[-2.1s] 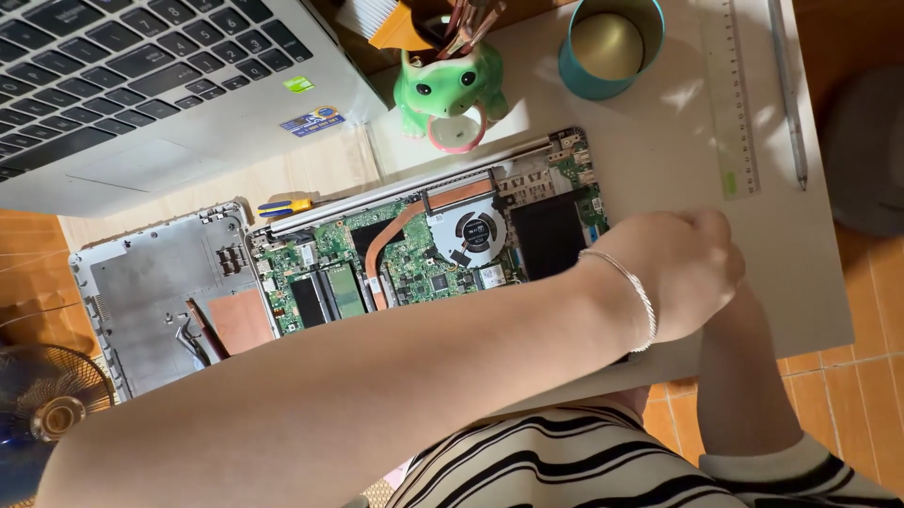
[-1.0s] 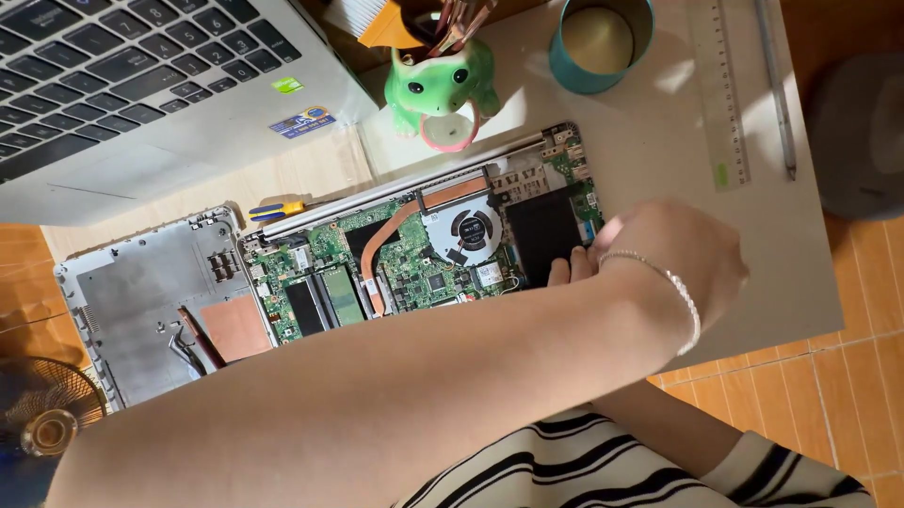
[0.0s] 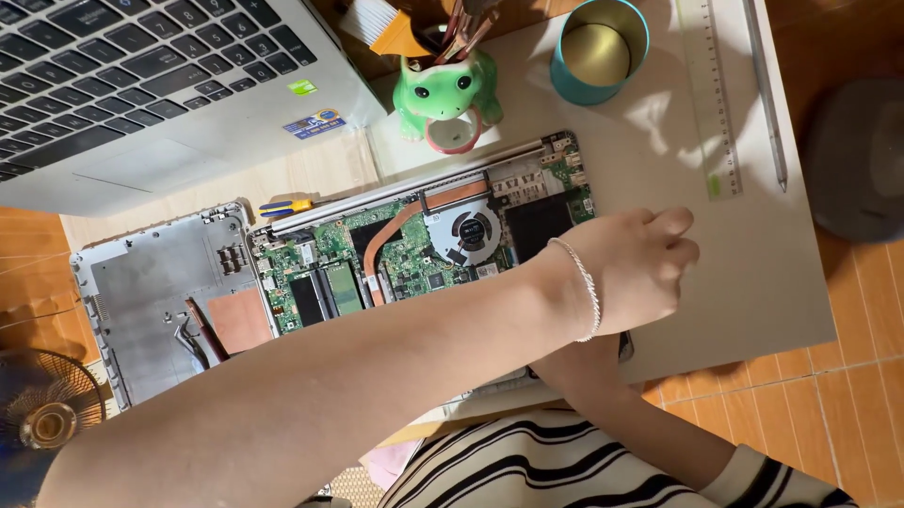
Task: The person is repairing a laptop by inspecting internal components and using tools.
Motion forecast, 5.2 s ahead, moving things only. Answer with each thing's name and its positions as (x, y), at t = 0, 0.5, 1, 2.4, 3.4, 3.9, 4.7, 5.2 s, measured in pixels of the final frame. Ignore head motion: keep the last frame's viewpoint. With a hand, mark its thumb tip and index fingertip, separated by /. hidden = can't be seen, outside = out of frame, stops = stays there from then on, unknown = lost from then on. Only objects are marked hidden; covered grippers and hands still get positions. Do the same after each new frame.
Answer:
yellow and red screwdriver: hidden (605, 252) (403, 288) (531, 273) (534, 270) (564, 256) (585, 251) (585, 248)
left hand: (622, 299)/(636, 292) (589, 304)/(635, 271) (381, 331)/(408, 294) (517, 288)/(513, 269) (522, 284)/(516, 266) (557, 253)/(529, 273) (573, 251)/(547, 266) (575, 246)/(548, 261)
right hand: (528, 323)/(547, 302) (595, 292)/(606, 270) (610, 256)/(609, 244) (652, 239)/(648, 234) (634, 254)/(622, 241) (627, 259)/(614, 246) stops

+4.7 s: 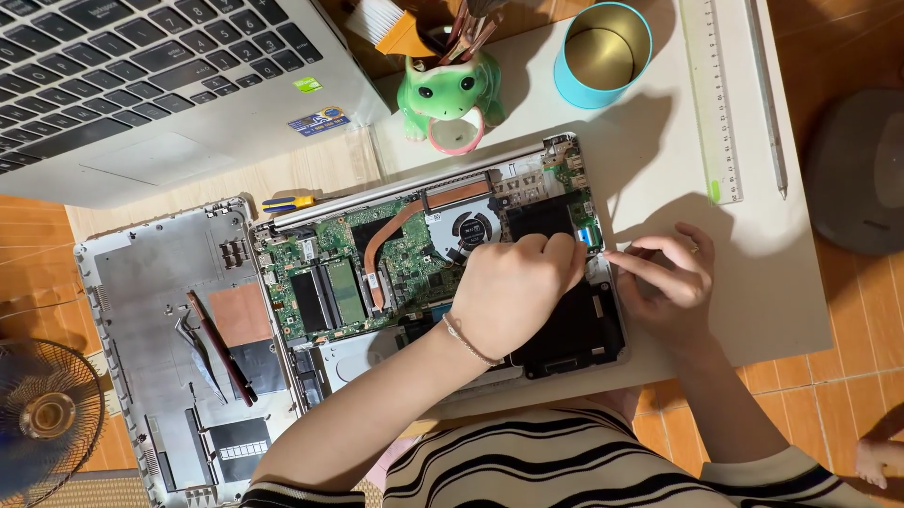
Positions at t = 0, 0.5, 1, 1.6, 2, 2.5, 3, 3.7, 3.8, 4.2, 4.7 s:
yellow and red screwdriver: (588, 254) (588, 251) (579, 251) (563, 248) (551, 235) hidden hidden hidden hidden hidden hidden
left hand: (576, 254)/(550, 267) (578, 249)/(551, 263) (572, 243)/(541, 260) (558, 231)/(531, 250) (564, 238)/(545, 231) (586, 256)/(559, 258) (618, 268)/(582, 264) (671, 270)/(696, 207) (679, 280)/(696, 263) (664, 258)/(722, 239) (657, 266)/(671, 254)
right hand: (627, 266)/(610, 253) (627, 264)/(609, 250) (621, 264)/(611, 247) (622, 266)/(609, 253) (615, 267)/(605, 252) (610, 261)/(605, 243) (606, 263)/(608, 247) (641, 247)/(680, 214) (659, 234)/(680, 220) (599, 198)/(607, 180) (558, 199)/(582, 169)

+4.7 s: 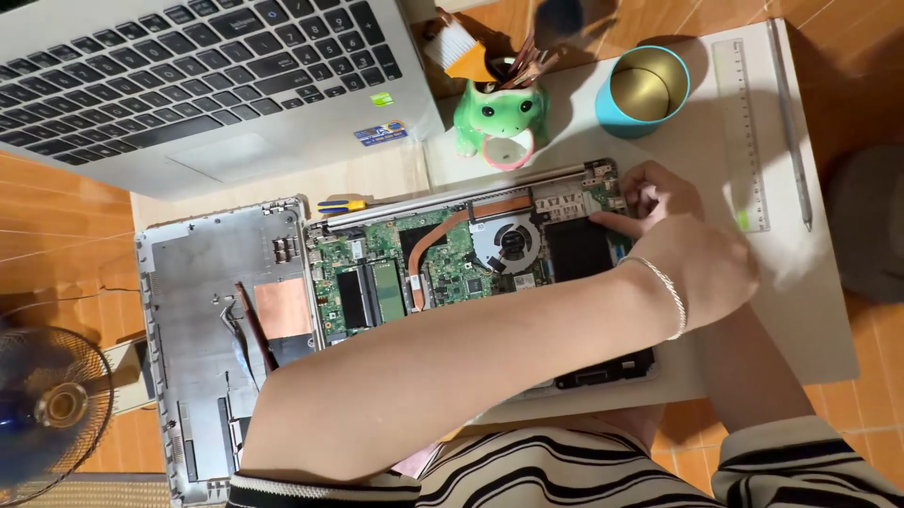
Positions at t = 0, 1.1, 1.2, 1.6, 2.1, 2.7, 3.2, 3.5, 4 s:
yellow and red screwdriver: hidden hidden hidden hidden hidden (554, 285) (427, 297) (425, 253) (449, 206)
left hand: (697, 287)/(710, 277) (679, 295)/(691, 284) (687, 288)/(696, 273) (689, 283)/(695, 271) (606, 319)/(604, 306) (533, 314)/(563, 292) (410, 311)/(413, 288) (414, 268)/(405, 254) (444, 216)/(425, 201)
right hand: (597, 221)/(622, 195) (594, 219)/(624, 205) (595, 219)/(624, 206) (601, 223)/(625, 209) (636, 258)/(634, 239) (625, 270)/(634, 254) (621, 277)/(636, 258) (622, 220)/(633, 215) (586, 172)/(582, 131)

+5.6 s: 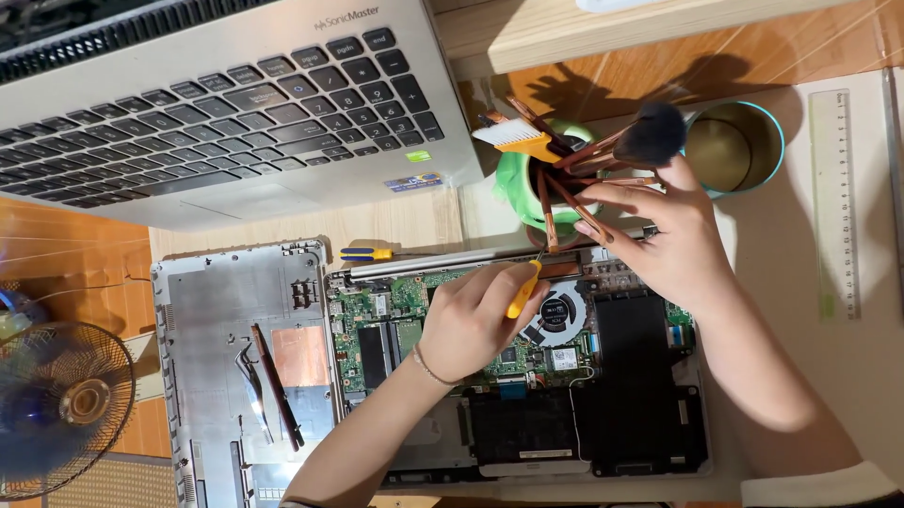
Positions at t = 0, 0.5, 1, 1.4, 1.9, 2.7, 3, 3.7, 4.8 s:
yellow and red screwdriver: (533, 271) (522, 268) (467, 295) (462, 317) (443, 339) (589, 314) (587, 299) (595, 300) (599, 302)
left hand: (544, 290)/(528, 269) (530, 286)/(509, 267) (443, 304)/(440, 291) (429, 324)/(434, 312) (412, 345)/(417, 334) (569, 311)/(570, 300) (568, 297)/(569, 288) (580, 302)/(577, 290) (586, 308)/(580, 293)
right hand: (585, 226)/(586, 192) (588, 221)/(587, 188) (611, 200)/(591, 176) (564, 233)/(556, 177) (561, 215)/(576, 158) (677, 320)/(660, 272) (673, 320)/(656, 273) (674, 322)/(656, 285) (675, 293)/(663, 273)

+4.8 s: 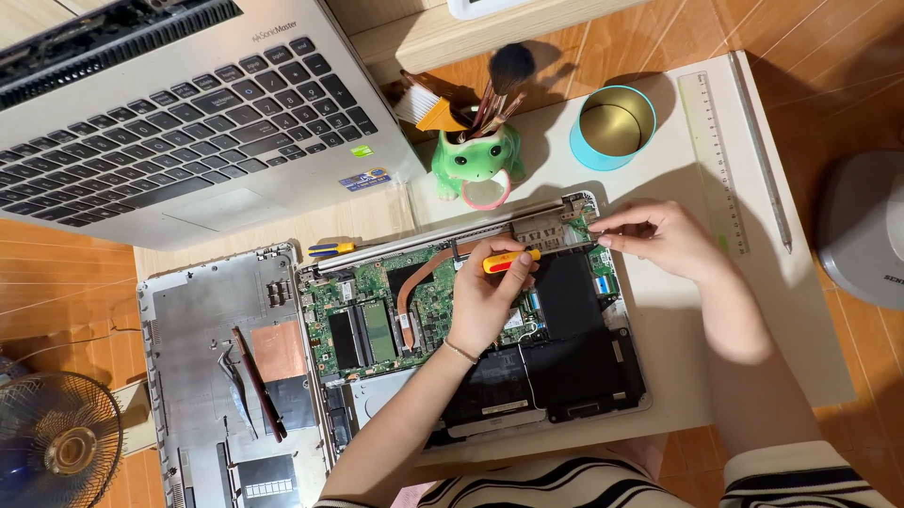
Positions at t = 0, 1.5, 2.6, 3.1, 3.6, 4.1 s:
yellow and red screwdriver: (537, 254) (545, 255) (552, 256) (557, 256) (562, 259) (571, 256)
left hand: (526, 260)/(521, 250) (541, 259)/(530, 248) (549, 267)/(540, 254) (558, 267)/(548, 252) (569, 271)/(558, 249) (579, 264)/(566, 247)
right hand: (605, 242)/(592, 228) (601, 248)/(592, 235) (603, 248)/(596, 209) (613, 256)/(595, 213) (624, 258)/(600, 226) (624, 261)/(597, 224)

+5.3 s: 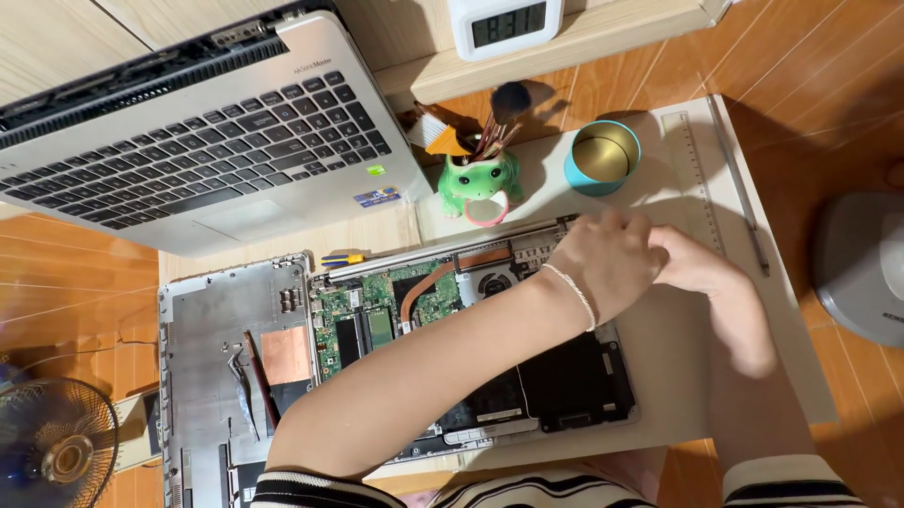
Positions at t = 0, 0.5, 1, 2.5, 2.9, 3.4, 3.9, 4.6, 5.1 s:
left hand: (633, 270)/(641, 258) (610, 245)/(600, 217) (614, 258)/(633, 233) (611, 276)/(614, 275) (616, 252)/(648, 245) (610, 265)/(627, 252) (610, 237)/(607, 246) (601, 301)/(605, 295) (435, 385)/(437, 360)
right hand: (630, 282)/(615, 253) (638, 269)/(621, 238) (633, 256)/(609, 216) (607, 252)/(595, 219) (600, 247)/(593, 213) (597, 254)/(594, 220) (599, 248)/(600, 213) (612, 262)/(596, 240) (616, 288)/(584, 263)

